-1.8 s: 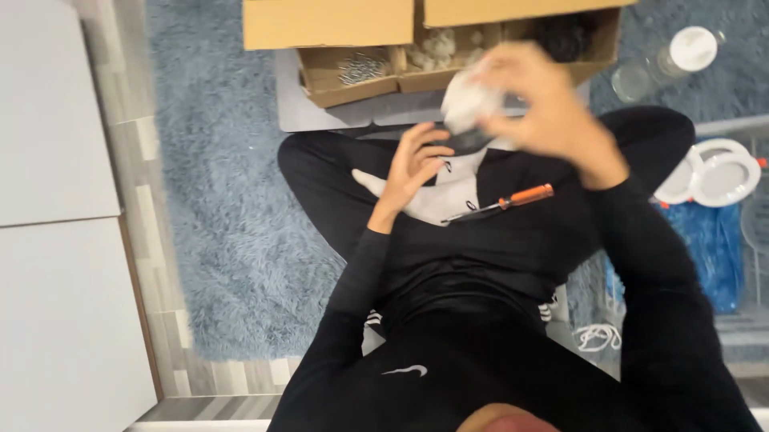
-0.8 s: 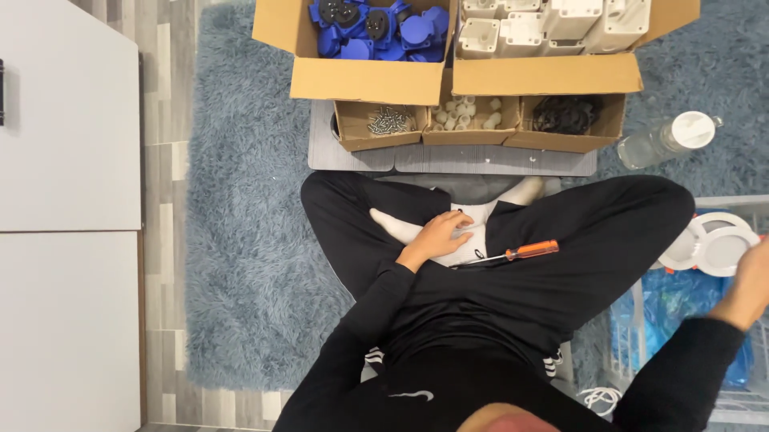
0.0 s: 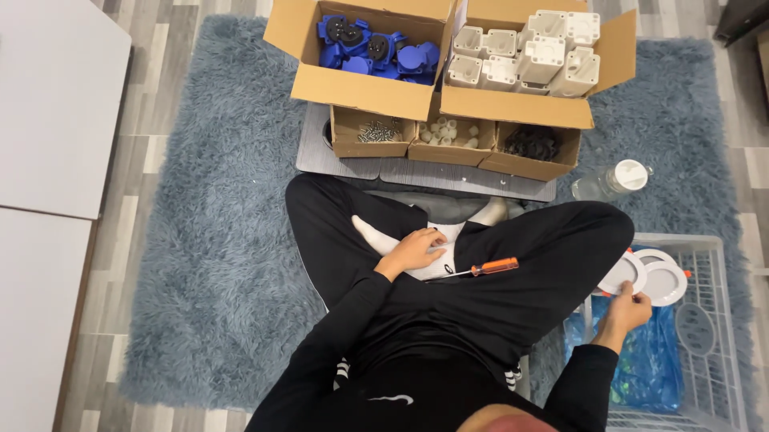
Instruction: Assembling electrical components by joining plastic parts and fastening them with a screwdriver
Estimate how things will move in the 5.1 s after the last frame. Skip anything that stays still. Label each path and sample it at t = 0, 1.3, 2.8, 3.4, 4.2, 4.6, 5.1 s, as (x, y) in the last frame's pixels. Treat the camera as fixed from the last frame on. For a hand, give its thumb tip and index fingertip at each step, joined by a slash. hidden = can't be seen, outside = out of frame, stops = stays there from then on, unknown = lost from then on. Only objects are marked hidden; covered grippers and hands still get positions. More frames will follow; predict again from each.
white downlight trim ring: (620, 274) (446, 162) (433, 135) (372, 29) (359, 27) stops
grey downlight body with orange clips: hidden (456, 198) (486, 208) (472, 176) (475, 182) (453, 122) (425, 44)
white diffuser disc: (619, 274) hidden (478, 149) hidden hidden hidden hidden
left hand: (444, 251)/(445, 242) (453, 207)/(439, 175) (405, 167)/(410, 142) (357, 52)/(372, 35) (474, 207)/(492, 162) unknown
right hand: (627, 281)/(628, 289) (454, 202)/(455, 190) (484, 210)/(469, 181) (472, 162)/(464, 148) (509, 188)/(490, 168) (650, 257)/(654, 258) (596, 262)/(617, 272)

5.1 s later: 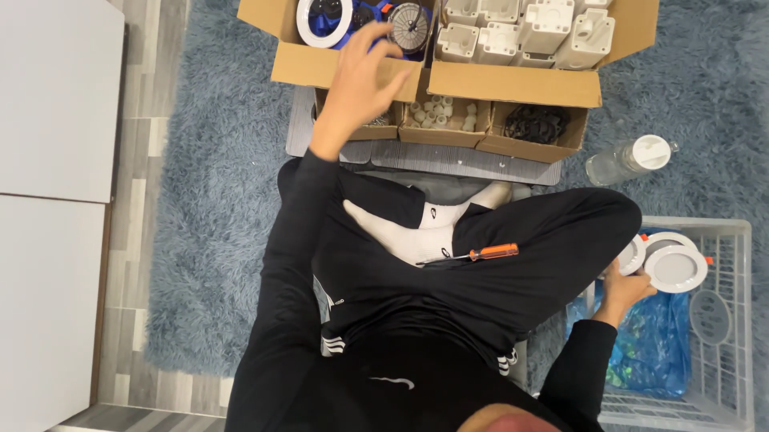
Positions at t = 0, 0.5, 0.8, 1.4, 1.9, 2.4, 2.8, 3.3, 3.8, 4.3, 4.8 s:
white downlight trim ring: (630, 256) (650, 259) (637, 226) (447, 214) (456, 213) (425, 203) (422, 194) (385, 147) (334, 13) (328, 20) (328, 20)
grey downlight body with orange clips: hidden hidden hidden (460, 219) (471, 216) (477, 214) (468, 235) (473, 198) (467, 179) (459, 175) (454, 165)
white diffuser disc: (626, 254) (650, 259) (638, 227) hidden hidden (427, 203) (426, 195) (450, 146) (458, 137) (465, 128) (465, 128)
left hand: (407, 72)/(399, 61) (454, 212)/(453, 204) (489, 242)/(492, 211) (464, 238)/(450, 181) (460, 228)/(465, 184) (416, 193)/(436, 183) (411, 186)/(425, 191) (382, 162)/(391, 134) (334, 31)/(348, 6) (455, 203)/(465, 139) (458, 199)/(456, 138)
right hand: (613, 253)/(635, 262) (668, 268)/(674, 278) (655, 246)/(691, 245) (467, 231)/(467, 199) (472, 220)/(469, 202) (477, 212)/(488, 197) (470, 234)/(457, 200) (480, 184)/(462, 154) (470, 155)/(459, 142) (485, 148)/(454, 143) (531, 168)/(490, 148)

